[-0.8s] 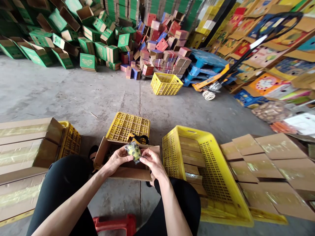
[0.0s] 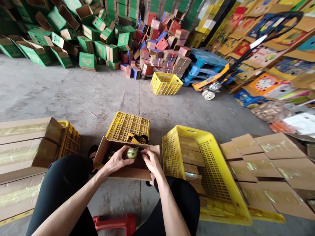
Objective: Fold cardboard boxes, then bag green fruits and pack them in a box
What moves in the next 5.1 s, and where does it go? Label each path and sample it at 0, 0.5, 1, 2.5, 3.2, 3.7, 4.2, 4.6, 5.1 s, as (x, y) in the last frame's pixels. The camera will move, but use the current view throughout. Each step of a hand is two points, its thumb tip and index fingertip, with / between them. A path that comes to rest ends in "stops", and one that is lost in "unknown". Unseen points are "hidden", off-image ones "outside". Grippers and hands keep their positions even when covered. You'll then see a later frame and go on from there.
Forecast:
green fruit in clear plastic bag: (132, 153) (127, 156) (126, 160) hidden hidden hidden hidden hidden hidden
left hand: (133, 160)/(132, 151) (128, 158)/(130, 150) (128, 163)/(133, 157) (131, 147)/(133, 149) (129, 146)/(126, 152) (131, 149)/(131, 142) (129, 146)/(133, 146) (132, 153)/(133, 147) (131, 150)/(132, 151)
right hand: (143, 155)/(141, 151) (140, 163)/(136, 153) (140, 156)/(136, 152) (148, 150)/(149, 153) (146, 150)/(145, 148) (144, 150)/(144, 148) (141, 154)/(140, 147) (144, 151)/(143, 149) (140, 153)/(139, 149)

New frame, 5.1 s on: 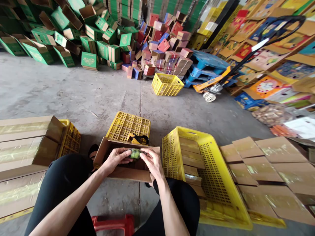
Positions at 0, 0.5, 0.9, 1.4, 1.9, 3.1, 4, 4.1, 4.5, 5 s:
green fruit in clear plastic bag: (135, 154) (135, 155) (135, 157) (137, 157) (137, 156) (132, 155) (136, 157) (136, 159) (132, 160) hidden
left hand: (132, 150)/(133, 151) (133, 154)/(135, 148) (133, 151)/(136, 152) (135, 154)/(138, 155) (134, 155)/(136, 153) (129, 146)/(131, 153) (130, 154)/(128, 159) (130, 155)/(126, 161) (127, 162)/(127, 165) (126, 163)/(128, 166)
right hand: (141, 154)/(140, 149) (145, 151)/(145, 150) (143, 152)/(142, 150) (147, 149)/(146, 151) (148, 148)/(147, 151) (140, 155)/(139, 150) (144, 152)/(143, 151) (143, 153)/(142, 151) (139, 156)/(134, 152) (137, 155)/(135, 150)

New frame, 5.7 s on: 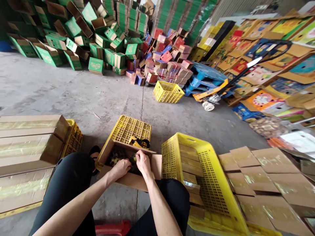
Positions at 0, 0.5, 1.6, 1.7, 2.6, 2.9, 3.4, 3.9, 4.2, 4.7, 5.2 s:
green fruit in clear plastic bag: (133, 161) (140, 157) (139, 158) (139, 159) (138, 161) (140, 161) (138, 161) (136, 161) (138, 161) (139, 160) hidden
left hand: (129, 167)/(131, 169) (137, 157)/(136, 158) (136, 154)/(138, 154) (137, 154)/(138, 153) (138, 160)/(139, 155) (139, 161)/(141, 155) (137, 156)/(138, 159) (134, 151)/(134, 153) (131, 152)/(130, 153) (120, 166)/(124, 159) (125, 164)/(128, 157)
right hand: (138, 155)/(136, 155) (149, 153)/(148, 155) (147, 156)/(145, 155) (147, 157)/(144, 155) (141, 159)/(139, 154) (143, 159)/(142, 154) (145, 156)/(142, 154) (140, 162)/(139, 155) (142, 160)/(141, 156) (145, 163)/(139, 157) (138, 164)/(136, 157)

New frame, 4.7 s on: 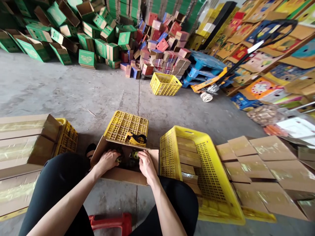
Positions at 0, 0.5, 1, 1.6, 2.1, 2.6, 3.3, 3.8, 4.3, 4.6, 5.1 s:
dark-spotted yellow-green fruit in clear bag: (119, 159) (121, 156) (130, 160) (134, 154) (132, 157) (133, 158) (135, 159) (135, 158) (135, 158) hidden hidden
bright green fruit in clear plastic bag: hidden hidden hidden hidden hidden hidden hidden (117, 155) (124, 155) (131, 154) (131, 153)
left hand: (116, 163)/(120, 155) (121, 160)/(124, 153) (130, 151)/(132, 150) (131, 155)/(132, 148) (127, 148)/(130, 148) (129, 160)/(131, 149) (113, 158)/(119, 158) (111, 155)/(117, 152) (121, 149)/(121, 148) (125, 146)/(124, 146) (130, 161)/(132, 150)
right hand: (141, 158)/(135, 153) (134, 160)/(131, 153) (137, 155)/(134, 153) (143, 152)/(139, 148) (137, 161)/(137, 149) (138, 157)/(137, 150) (140, 162)/(135, 156) (138, 159)/(135, 156) (138, 156)/(136, 152) stops

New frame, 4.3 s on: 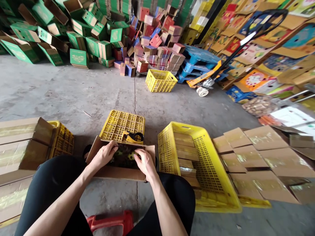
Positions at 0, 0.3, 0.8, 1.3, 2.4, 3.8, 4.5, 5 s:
bright green fruit in clear plastic bag: (121, 153) (127, 152) (126, 152) (128, 149) (129, 150) (127, 153) (129, 155) (131, 158)
left hand: (116, 148)/(117, 147) (120, 144)/(119, 144) (125, 159)/(128, 148) (127, 155)/(128, 152) (127, 158)/(130, 151) (126, 155)/(127, 148) (125, 153)/(128, 147) (120, 156)/(125, 145)
right hand: (134, 154)/(133, 150) (133, 153)/(133, 146) (133, 153)/(132, 147) (132, 155)/(133, 147) (131, 157)/(132, 158) (136, 155)/(134, 148) (137, 156)/(134, 151) (136, 156)/(133, 154)

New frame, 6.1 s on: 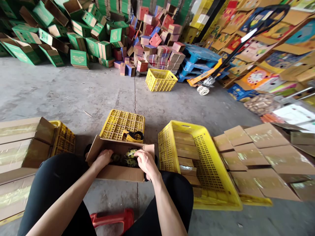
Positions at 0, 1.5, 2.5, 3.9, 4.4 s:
left hand: (109, 160)/(113, 154) (116, 166)/(123, 155) (115, 158)/(118, 142) (115, 163)/(121, 148) (113, 156)/(117, 145)
right hand: (140, 156)/(132, 156) (132, 156)/(134, 156) (126, 158)/(128, 148) (125, 158)/(124, 151) (123, 162)/(126, 147)

